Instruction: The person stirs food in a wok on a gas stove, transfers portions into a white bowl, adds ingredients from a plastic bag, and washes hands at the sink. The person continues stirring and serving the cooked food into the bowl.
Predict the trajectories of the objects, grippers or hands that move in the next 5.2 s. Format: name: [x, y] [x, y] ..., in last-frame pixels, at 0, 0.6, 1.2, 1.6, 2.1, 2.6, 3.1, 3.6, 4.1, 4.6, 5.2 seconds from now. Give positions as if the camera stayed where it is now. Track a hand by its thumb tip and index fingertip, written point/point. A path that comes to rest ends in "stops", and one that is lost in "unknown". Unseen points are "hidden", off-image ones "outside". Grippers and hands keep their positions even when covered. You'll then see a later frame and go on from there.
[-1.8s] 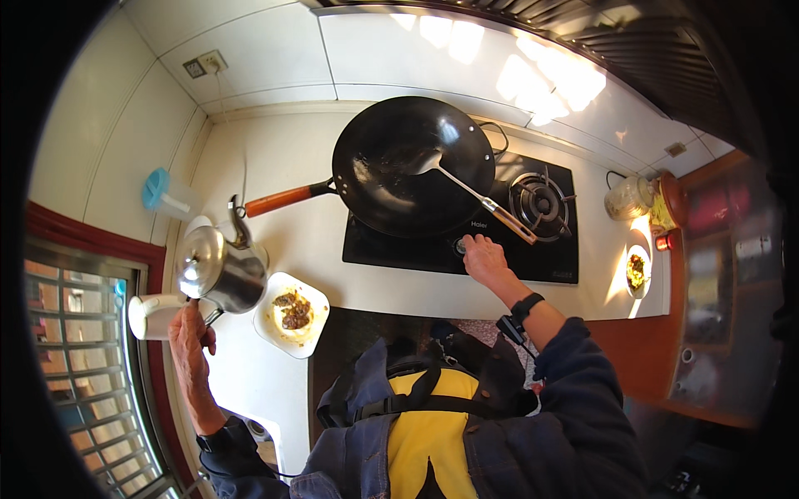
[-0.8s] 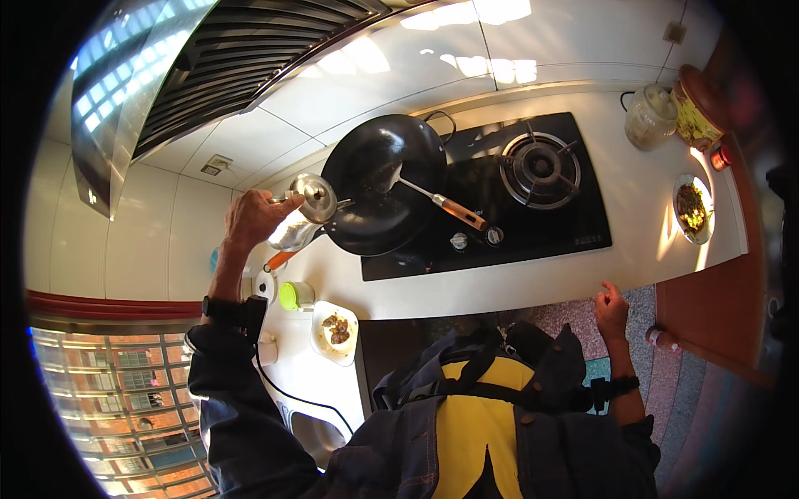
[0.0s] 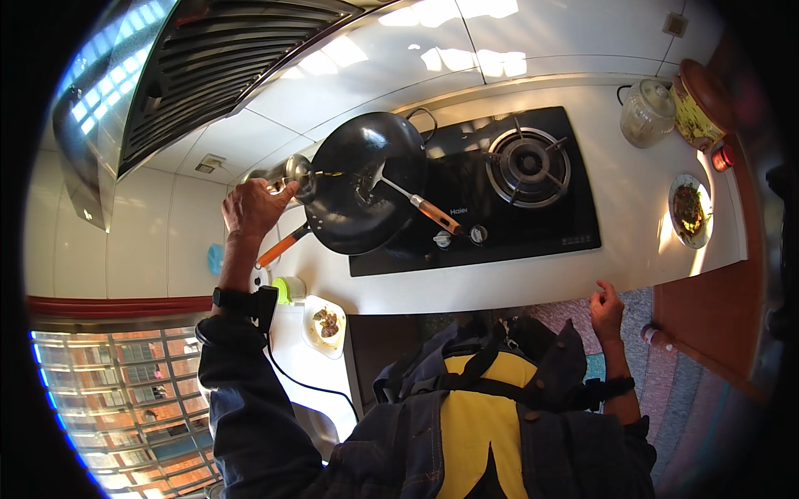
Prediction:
stainless steel oil pot: [287, 182] [309, 235] [263, 355] [290, 354] [277, 344] stops
clear glass jar: [647, 115] [647, 115] [647, 115] [647, 115] [647, 115] [641, 118] [626, 153] [617, 169] [624, 167] [627, 159] [627, 159]
round glass jar lid: [654, 99] [654, 99] [654, 99] [654, 99] [654, 99] [651, 101] [636, 140] [631, 163] [690, 194] [641, 231] [632, 221]
left hand: [296, 186]/[267, 195] [274, 224]/[280, 251] [251, 372]/[268, 378] [293, 369]/[283, 363] [281, 355]/[268, 353] [255, 340]/[254, 331] [575, 228]/[561, 177] [627, 201]/[608, 145] [625, 196]/[602, 135] [619, 164]/[618, 143] [619, 151]/[614, 150]
right hand: [597, 294]/[599, 282] [587, 275]/[584, 263] [549, 275]/[544, 265] [545, 295]/[541, 285] [612, 219]/[616, 219] [637, 105]/[656, 75] [622, 157]/[630, 120] [612, 186]/[617, 144] [695, 189]/[678, 174] [639, 223]/[630, 224] [641, 222]/[637, 219]

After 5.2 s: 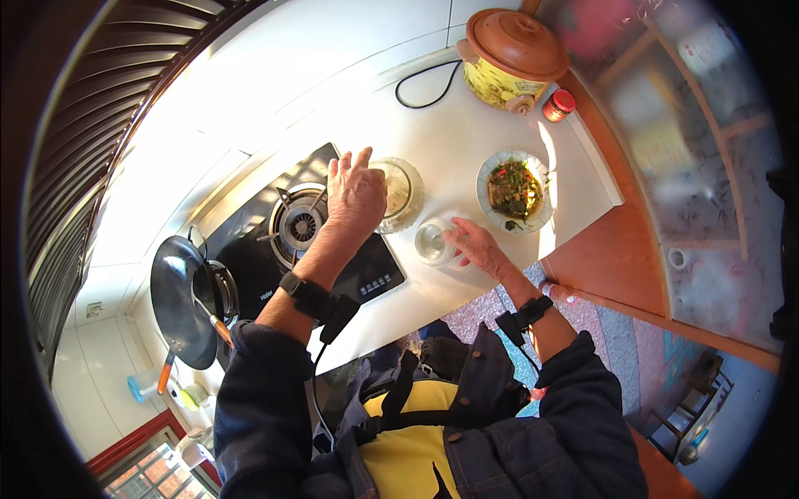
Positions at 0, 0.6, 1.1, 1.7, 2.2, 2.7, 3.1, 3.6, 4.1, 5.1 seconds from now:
clear plastic food bag: [392, 190] [366, 167] [269, 158] [148, 318] [166, 320] [150, 333] [149, 330] [155, 316] [149, 321] [159, 300]
brown food pieces: hidden [383, 185] [321, 173] [191, 264] [198, 285] [195, 322] stops
left hand: [380, 182]/[378, 180] [335, 123]/[330, 132] [208, 113]/[226, 106] [107, 332]/[119, 324] [167, 324]/[168, 321] [143, 333]/[136, 318] [148, 338]/[139, 325] [161, 323]/[160, 320] [130, 319]/[132, 317] [161, 302]/[164, 295]
right hand: [449, 234]/[455, 222] [464, 199]/[467, 184] [366, 175]/[345, 180] [175, 268]/[179, 271] [137, 304]/[144, 304] [115, 317]/[123, 314] [119, 306]/[125, 301] [114, 289]/[122, 287] [139, 283]/[150, 278] [149, 267]/[154, 262]

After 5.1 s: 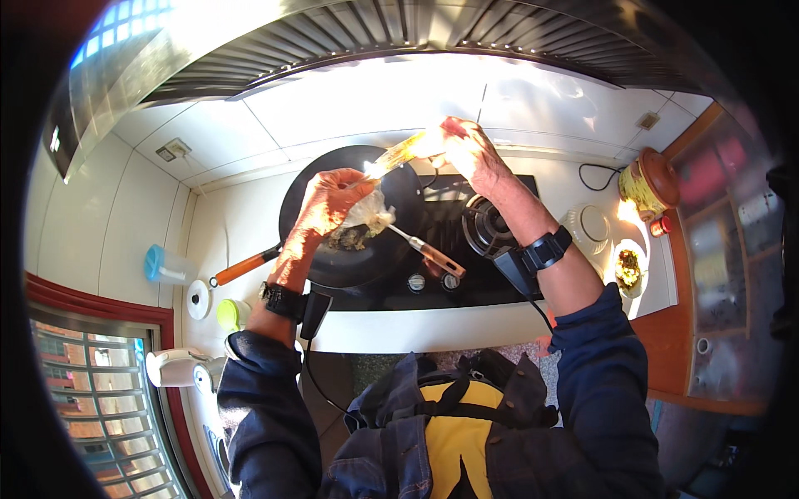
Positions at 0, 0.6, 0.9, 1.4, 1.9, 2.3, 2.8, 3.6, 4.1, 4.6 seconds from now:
clear plastic food bag: [380, 181] [477, 171] [570, 207] [637, 357] [598, 498] outside outside [671, 496] [674, 498] [691, 490]
left hand: [373, 185]/[371, 183] [461, 154]/[461, 145] [564, 200]/[569, 191] [637, 352]/[645, 356] outside outside outside [695, 418]/[696, 413] [710, 416]/[709, 413] [710, 411]/[708, 410]
right hand: [430, 145]/[425, 146] [509, 199]/[485, 190] [596, 221]/[583, 211] [648, 383]/[649, 371] outside outside outside outside/[673, 498] [679, 498]/outside [695, 490]/[692, 492]

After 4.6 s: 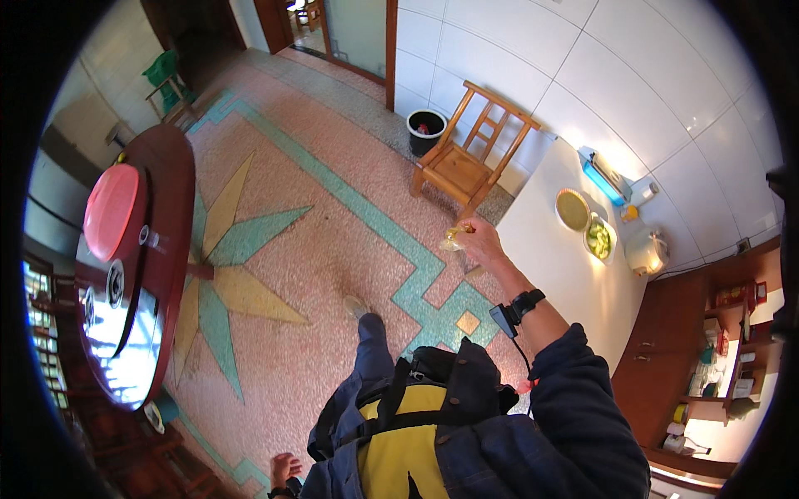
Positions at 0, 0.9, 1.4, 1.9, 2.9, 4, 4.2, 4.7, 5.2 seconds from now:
clear plastic food bag: [453, 238] [428, 130] [428, 121] hidden hidden hidden hidden hidden hidden
left hand: [292, 455]/[293, 451] [231, 294]/[231, 297] [263, 248]/[265, 256] [303, 301]/[309, 311] [474, 408]/[477, 401] outside outside outside outside
right hand: [457, 236]/[460, 232] [429, 120]/[434, 124] [434, 128]/[437, 132] [427, 146]/[431, 142] [243, 418]/[254, 424] outside outside outside outside

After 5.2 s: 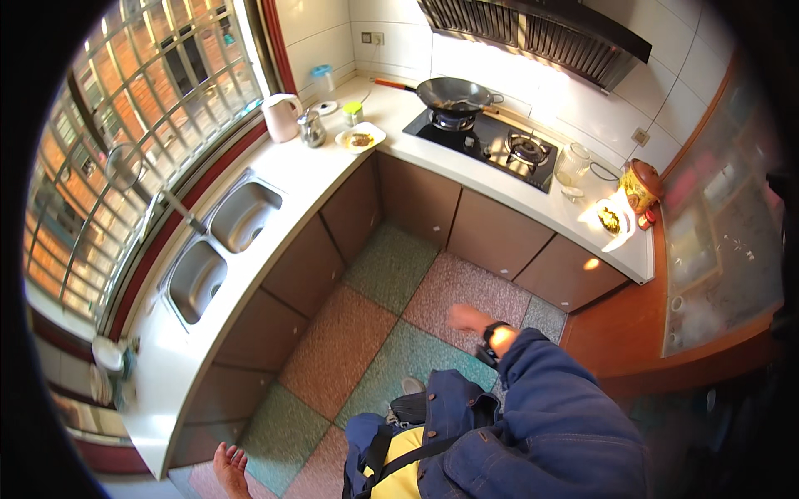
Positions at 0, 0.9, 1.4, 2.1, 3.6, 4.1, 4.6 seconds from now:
metal faucet lever: [201, 230] [204, 226] [208, 231] [215, 237] [201, 225] stops
left hand: [218, 448]/[223, 444] [178, 278]/[190, 275] [194, 267]/[203, 265] [190, 270]/[198, 269] [174, 278]/[175, 276] [180, 285]/[180, 284] [266, 237]/[269, 238]
right hand: [453, 323]/[456, 324] [201, 226]/[195, 214] [201, 231]/[199, 222] [190, 271]/[192, 270] [195, 238]/[198, 241] [237, 227]/[238, 232] [433, 261]/[440, 264]

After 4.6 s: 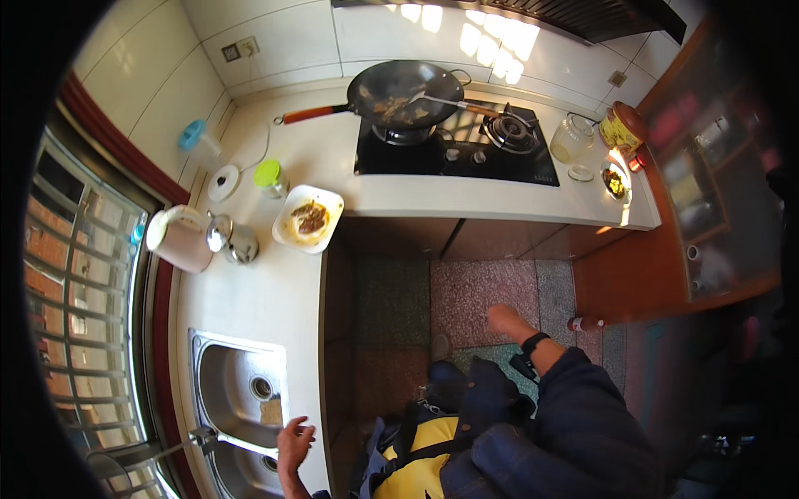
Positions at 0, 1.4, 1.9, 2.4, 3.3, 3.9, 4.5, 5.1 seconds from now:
metal spatula with wooden handle: [458, 105] [458, 105] [458, 100] [435, 82] [426, 78] [426, 71] [440, 78] [424, 75]
left hand: [311, 428]/[307, 420] [353, 379]/[354, 381] [354, 366]/[352, 367] [356, 363]/[356, 367] [355, 363]/[359, 368] [360, 369]/[361, 372] [358, 360]/[359, 366] [364, 375]/[365, 378]
right hand: [483, 323]/[488, 320] [447, 162]/[458, 163] [490, 99]/[479, 108] [449, 67]/[446, 73] [435, 76]/[432, 78] [438, 55]/[438, 61] [458, 63]/[458, 71] [446, 79]/[440, 77]

